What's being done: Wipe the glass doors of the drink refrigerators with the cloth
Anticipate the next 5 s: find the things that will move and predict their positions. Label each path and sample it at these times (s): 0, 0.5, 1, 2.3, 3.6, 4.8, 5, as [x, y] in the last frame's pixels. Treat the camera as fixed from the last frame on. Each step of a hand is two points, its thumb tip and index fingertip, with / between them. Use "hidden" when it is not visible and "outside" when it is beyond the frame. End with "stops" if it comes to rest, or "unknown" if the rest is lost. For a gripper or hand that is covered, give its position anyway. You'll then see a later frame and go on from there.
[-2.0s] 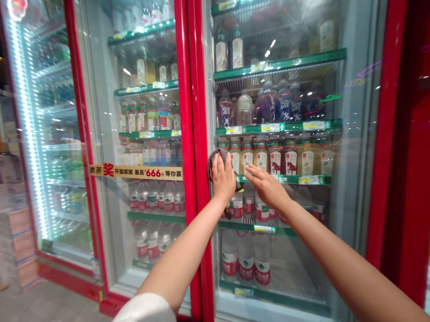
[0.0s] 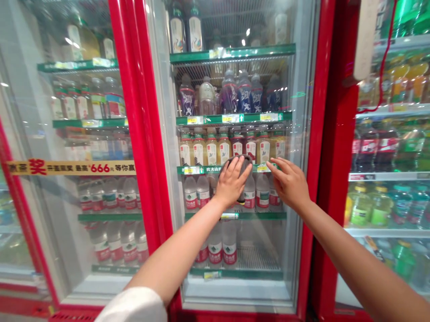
dark gray cloth with yellow backing: [237, 174] [256, 159] [278, 154] [301, 134] [262, 127] [219, 148] [199, 140]
left hand: [241, 182]/[251, 165] [260, 170]/[272, 153] [285, 164]/[297, 148] [308, 141]/[319, 128] [267, 138]/[275, 120] [224, 157]/[231, 140] [208, 144]/[206, 125]
right hand: [276, 176]/[264, 164] [294, 174]/[282, 162] [309, 174]/[297, 159] [338, 159]/[323, 143] [305, 151]/[291, 138] [256, 153]/[245, 141] [250, 153]/[238, 141]

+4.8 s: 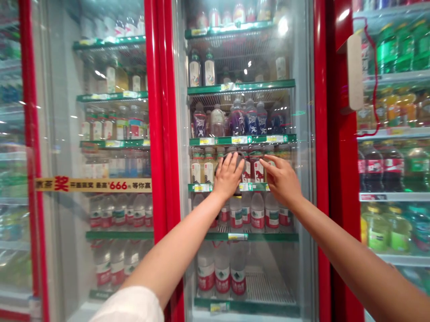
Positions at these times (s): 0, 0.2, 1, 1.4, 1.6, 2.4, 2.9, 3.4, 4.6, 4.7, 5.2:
dark gray cloth with yellow backing: [231, 167] [213, 160] [187, 162] [187, 167] [183, 163] [172, 182] [171, 149] [184, 145] [233, 156] [234, 141] [261, 131]
left hand: [236, 175]/[243, 159] [221, 163]/[220, 147] [196, 166]/[197, 150] [192, 170]/[193, 154] [183, 165]/[190, 151] [175, 182]/[178, 165] [177, 149]/[171, 133] [196, 145]/[184, 132] [245, 163]/[254, 146] [245, 145]/[247, 127] [272, 137]/[274, 118]
right hand: [268, 172]/[257, 161] [262, 173]/[251, 162] [241, 178]/[232, 169] [234, 181]/[224, 174] [226, 184]/[216, 176] [228, 184]/[219, 177] [229, 179]/[219, 172] [229, 178]/[218, 173] [296, 166]/[284, 156] [300, 164]/[289, 153] [321, 163]/[308, 153]

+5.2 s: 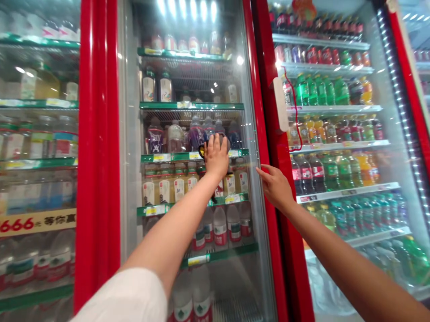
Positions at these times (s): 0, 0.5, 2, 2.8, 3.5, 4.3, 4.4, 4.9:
dark gray cloth with yellow backing: [215, 151] [236, 153] [253, 158] [243, 154] [220, 142] [186, 147] [168, 148] [154, 162]
left hand: [225, 156]/[225, 139] [244, 161]/[252, 150] [257, 162]/[266, 158] [247, 158]/[260, 152] [222, 151]/[237, 137] [185, 155]/[200, 142] [173, 160]/[185, 142] [159, 174]/[170, 153]
right hand: [265, 179]/[255, 170] [282, 180]/[270, 171] [270, 179]/[262, 170] [267, 161]/[258, 153] [257, 154]/[247, 140] [236, 152]/[228, 133] [232, 152]/[223, 132] [209, 154]/[194, 135]

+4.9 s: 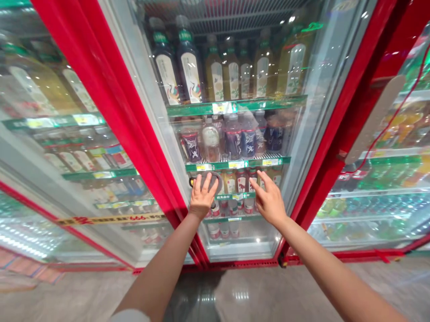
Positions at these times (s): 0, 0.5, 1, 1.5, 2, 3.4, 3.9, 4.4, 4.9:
dark gray cloth with yellow backing: [206, 185] [198, 196] [188, 189] [191, 213] [173, 215] [159, 178] [171, 162] [191, 167] [199, 180]
left hand: [212, 193]/[219, 179] [202, 201]/[209, 188] [197, 195]/[196, 178] [190, 221]/[200, 210] [176, 218]/[182, 201] [167, 183]/[169, 166] [177, 166]/[167, 145] [201, 175]/[198, 158] [207, 186]/[212, 173]
right hand: [260, 195]/[248, 178] [250, 195]/[237, 180] [245, 191]/[232, 177] [222, 200]/[204, 187] [224, 208]/[207, 196] [226, 209]/[208, 197] [227, 207]/[208, 194] [233, 196]/[215, 181] [243, 198]/[231, 182]

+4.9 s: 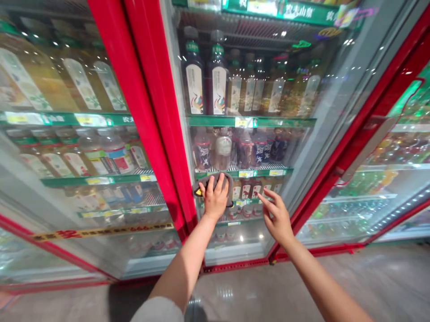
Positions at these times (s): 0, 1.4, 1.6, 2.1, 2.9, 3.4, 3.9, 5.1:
dark gray cloth with yellow backing: [215, 189] [240, 193] [239, 191] [239, 194] [242, 203] [253, 201] [271, 192] [306, 187]
left hand: [223, 195]/[229, 182] [248, 196]/[251, 182] [247, 196]/[247, 182] [247, 197]/[250, 182] [250, 207]/[256, 196] [259, 205]/[272, 198] [278, 196]/[292, 190] [306, 191]/[322, 188]
right hand: [266, 208]/[257, 194] [289, 199]/[281, 191] [287, 198]/[280, 187] [283, 196]/[275, 185] [296, 200]/[290, 190] [303, 202]/[295, 191] [314, 204]/[308, 189] [344, 200]/[340, 186]

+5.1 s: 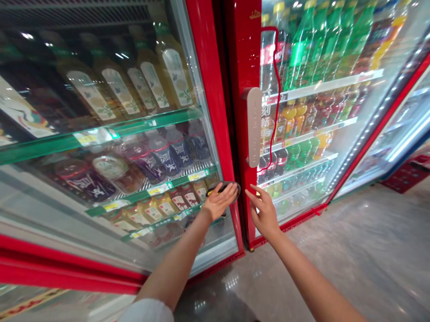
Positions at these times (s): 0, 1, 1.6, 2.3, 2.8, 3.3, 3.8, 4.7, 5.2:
dark gray cloth with yellow backing: [224, 193] [208, 180] [159, 198] [153, 224] [130, 229] [128, 242] [122, 229] [86, 235] [60, 246]
left hand: [226, 197]/[240, 189] [213, 189]/[222, 172] [177, 198]/[163, 180] [165, 230]/[166, 210] [141, 233]/[143, 216] [140, 236]/[146, 218] [134, 232]/[140, 214] [114, 229]/[99, 213] [82, 237]/[52, 226]
right hand: [254, 203]/[244, 189] [243, 196]/[232, 182] [219, 203]/[207, 192] [189, 214]/[177, 202] [180, 217]/[169, 206] [178, 221]/[166, 210] [168, 223]/[154, 212] [156, 230]/[121, 227] [153, 235]/[121, 228]

